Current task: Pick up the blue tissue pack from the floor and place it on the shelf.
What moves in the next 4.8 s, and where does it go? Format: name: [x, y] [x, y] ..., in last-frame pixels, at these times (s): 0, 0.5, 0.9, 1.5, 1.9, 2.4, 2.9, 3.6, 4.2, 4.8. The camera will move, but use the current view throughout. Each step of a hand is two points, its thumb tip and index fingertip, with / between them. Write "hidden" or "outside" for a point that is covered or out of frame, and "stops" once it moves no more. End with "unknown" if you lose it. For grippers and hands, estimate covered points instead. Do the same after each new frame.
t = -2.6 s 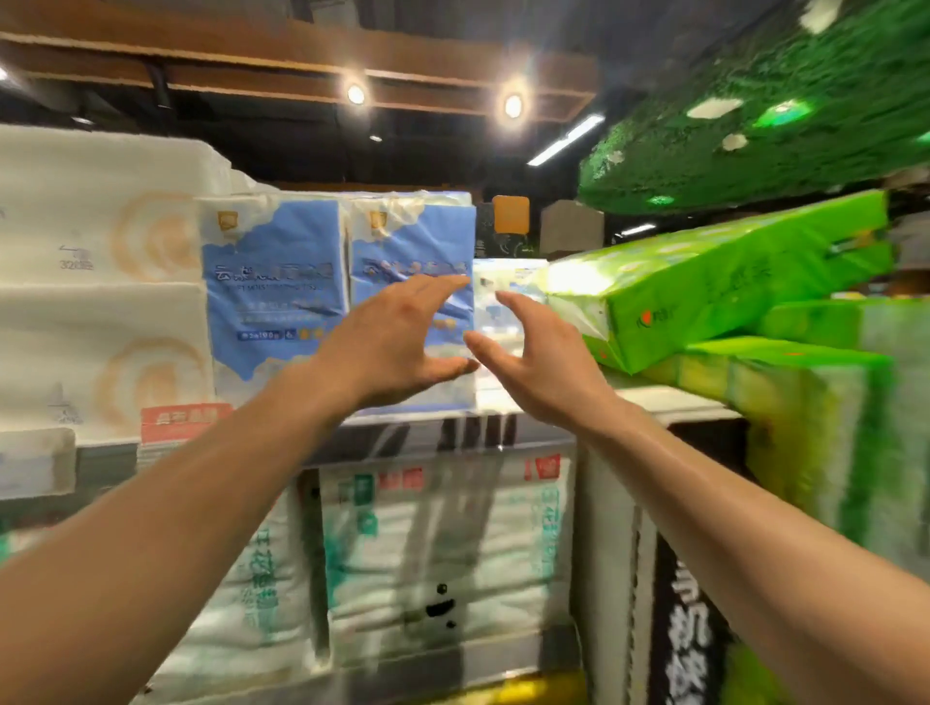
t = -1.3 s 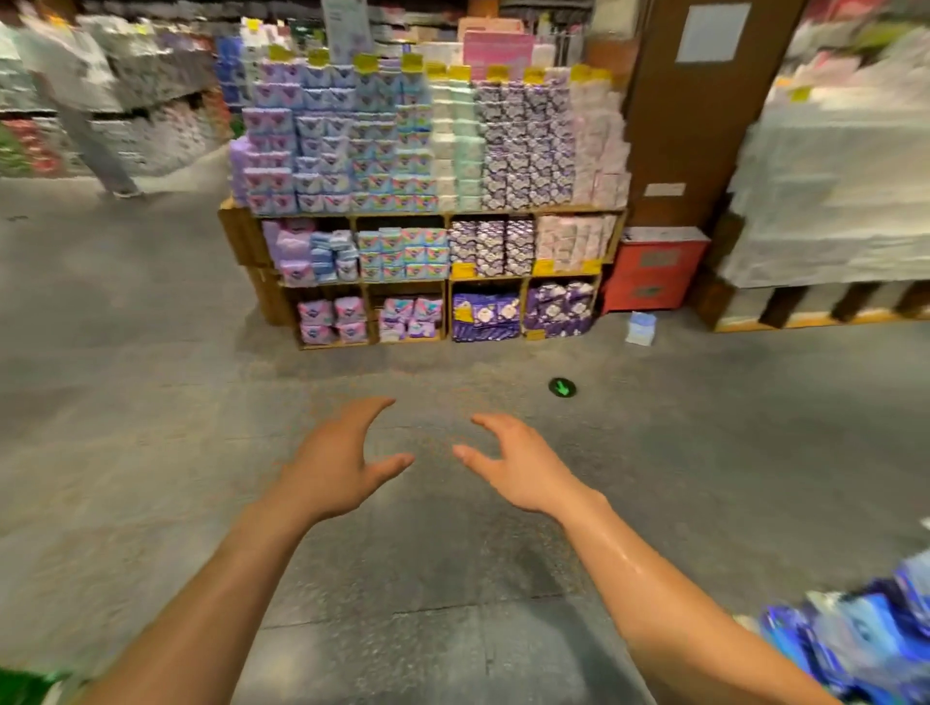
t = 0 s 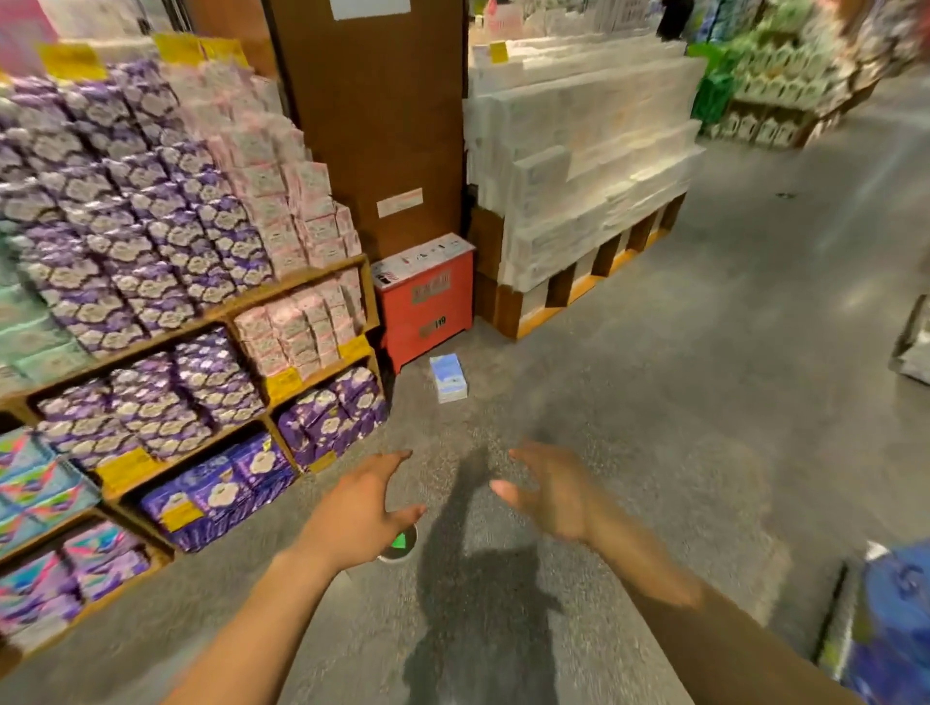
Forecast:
light blue koala tissue pack: [449, 378] [449, 378] [449, 378] [449, 378] [447, 377] [449, 362] [443, 271] [400, 286] [549, 546] hidden
left hand: [428, 506]/[410, 448] [415, 304]/[404, 299] [435, 260]/[423, 270] [449, 328]/[437, 328] [442, 368]/[426, 371] [444, 349]/[441, 352] [433, 252]/[431, 268] [390, 272]/[382, 285] [585, 525]/[578, 568] unknown
right hand: [487, 478]/[507, 447] [456, 312]/[475, 305] [463, 270]/[477, 270] [456, 320]/[466, 329] [452, 366]/[463, 363] [453, 351]/[452, 356] [446, 255]/[448, 263] [393, 268]/[385, 272] [547, 502]/[528, 521] unknown

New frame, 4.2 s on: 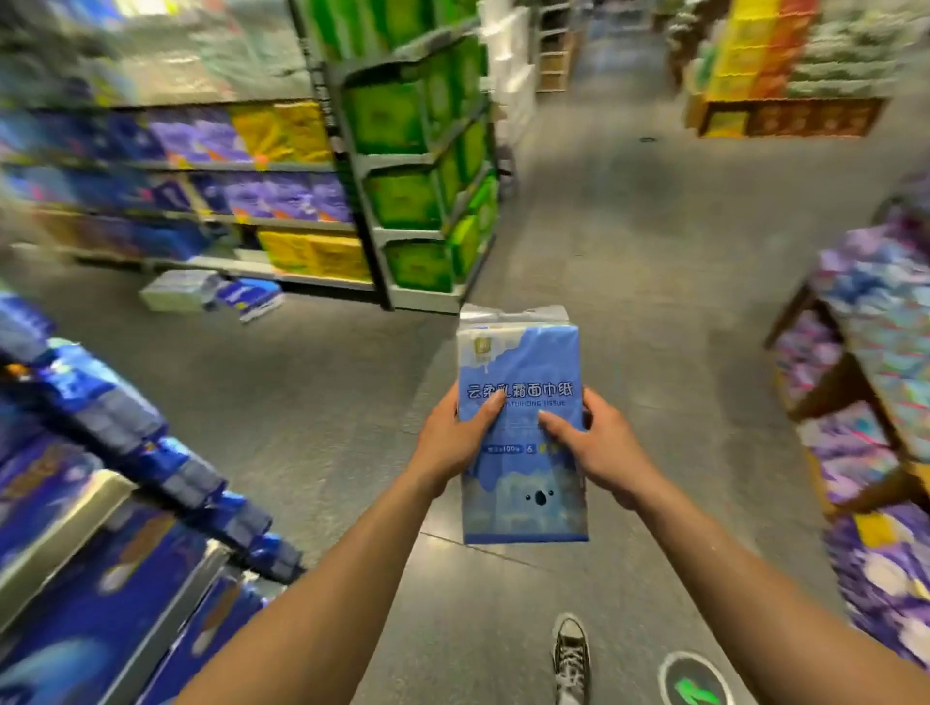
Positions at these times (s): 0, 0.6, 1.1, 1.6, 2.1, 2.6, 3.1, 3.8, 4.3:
light blue koala tissue pack: [522, 429] [319, 242] [248, 147] [235, 86] [213, 35] outside outside outside outside
left hand: [505, 393]/[497, 387] [300, 223]/[295, 232] [233, 135]/[230, 141] [222, 75]/[220, 79] [210, 29]/[207, 28] outside outside outside outside
right hand: [540, 419]/[544, 397] [327, 231]/[325, 221] [255, 141]/[257, 133] [242, 84]/[243, 76] [224, 36]/[228, 27] outside outside outside outside

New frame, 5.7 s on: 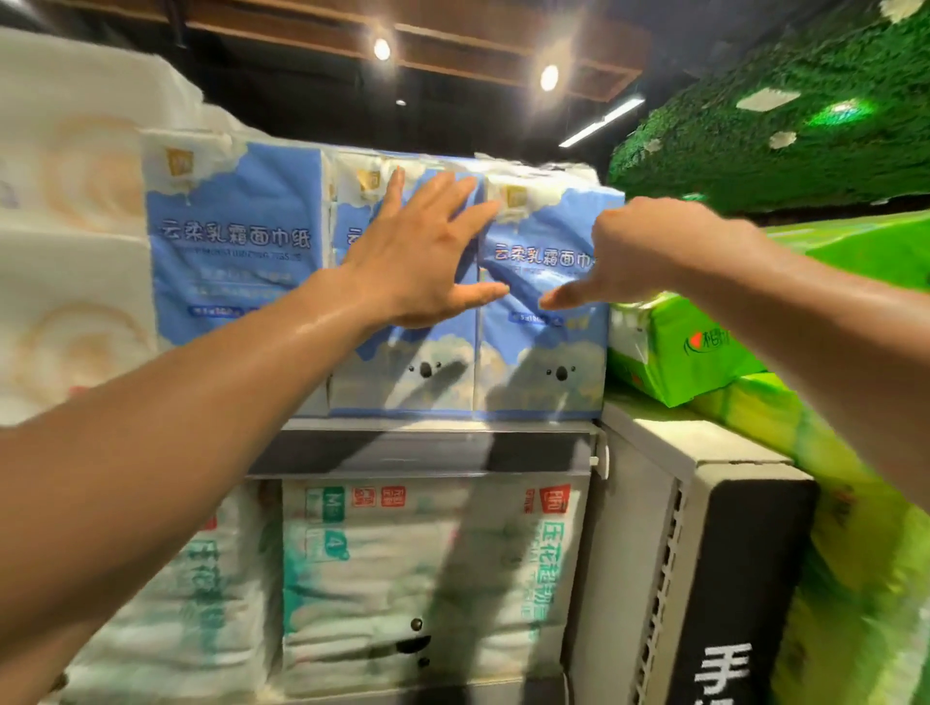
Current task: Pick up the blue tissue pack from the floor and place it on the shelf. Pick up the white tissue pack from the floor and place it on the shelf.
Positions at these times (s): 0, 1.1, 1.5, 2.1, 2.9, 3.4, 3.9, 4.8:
light blue koala tissue pack: [545, 298] outside hidden hidden hidden hidden hidden hidden
right hand: [539, 306]/[623, 265] outside unknown

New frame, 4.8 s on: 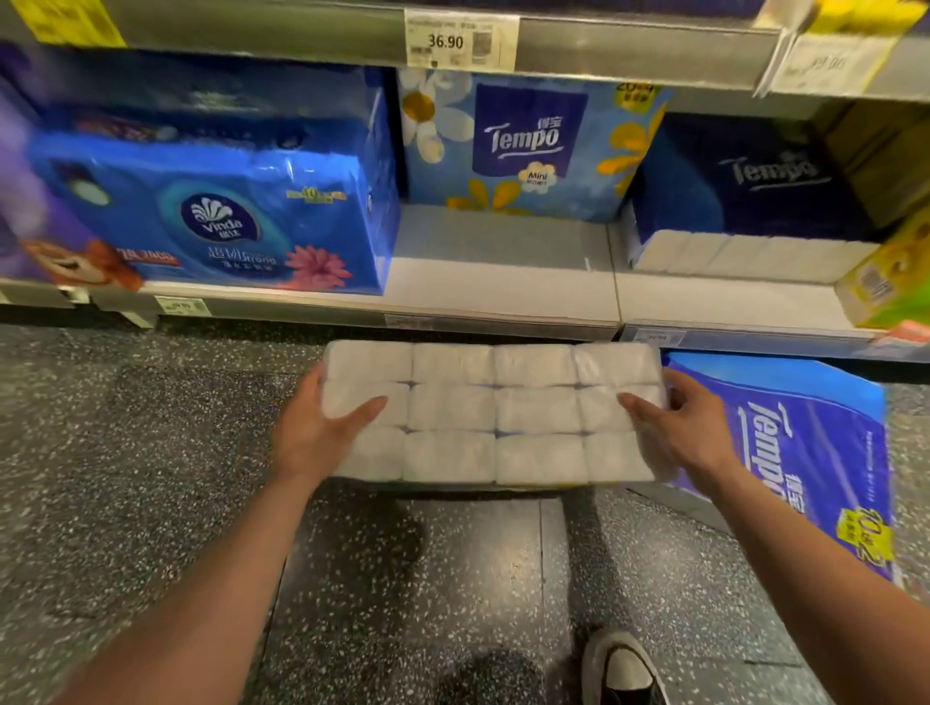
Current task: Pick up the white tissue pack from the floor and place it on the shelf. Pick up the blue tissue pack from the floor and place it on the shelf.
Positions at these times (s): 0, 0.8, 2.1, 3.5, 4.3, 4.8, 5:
white and floral Tempo tissue multipack: [494, 413] [551, 293] [521, 226] [889, 216] stops
dark blue Tempo tissue pack: [792, 458] [792, 458] [792, 458] [792, 458] [765, 454] [781, 486] [784, 490]
left hand: [389, 400]/[345, 368] [381, 270]/[367, 274] [440, 199]/[361, 131] outside [729, 394]/[664, 373] [698, 395]/[660, 436] [724, 385]/[684, 404]
right hand: [621, 397]/[637, 376] [751, 276]/[729, 280] [671, 133]/[667, 172] outside [848, 427]/[883, 417] [835, 426]/[830, 427] [829, 422]/[820, 424]

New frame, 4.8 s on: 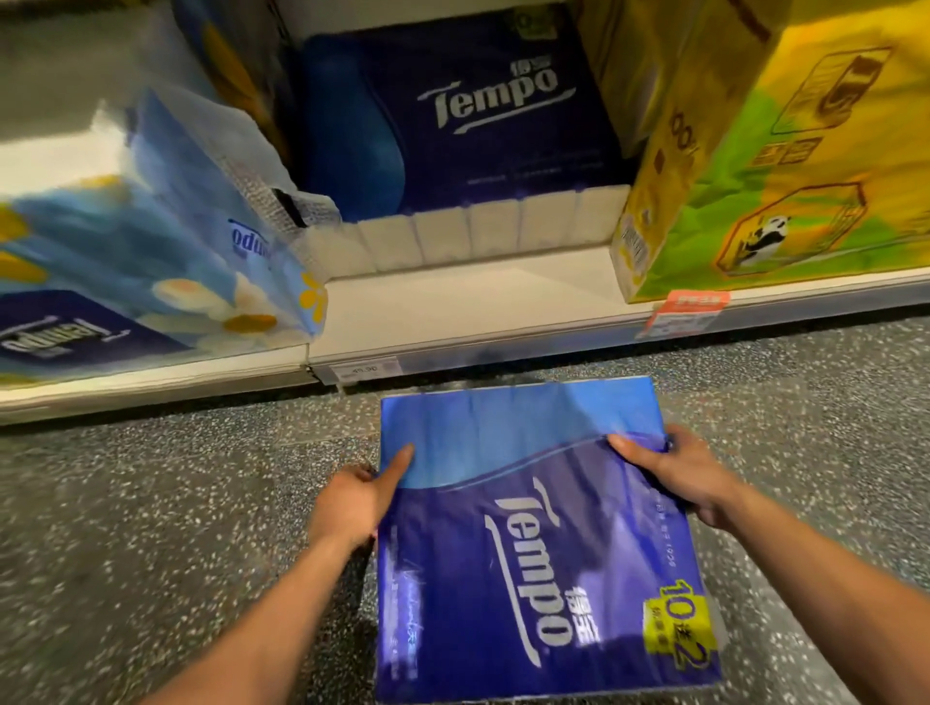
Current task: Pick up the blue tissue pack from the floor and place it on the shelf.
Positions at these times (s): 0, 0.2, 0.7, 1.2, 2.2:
dark blue Tempo tissue pack: [538, 541] [539, 546] [535, 486] [565, 130] [463, 192]
left hand: [411, 443]/[382, 501] [436, 426]/[422, 445] [436, 424]/[398, 402] [252, 201]/[169, 174] [318, 202]/[169, 149]
right hand: [612, 442]/[615, 439] [603, 439]/[604, 435] [661, 435]/[671, 415] [822, 194]/[886, 149] [613, 152]/[672, 82]

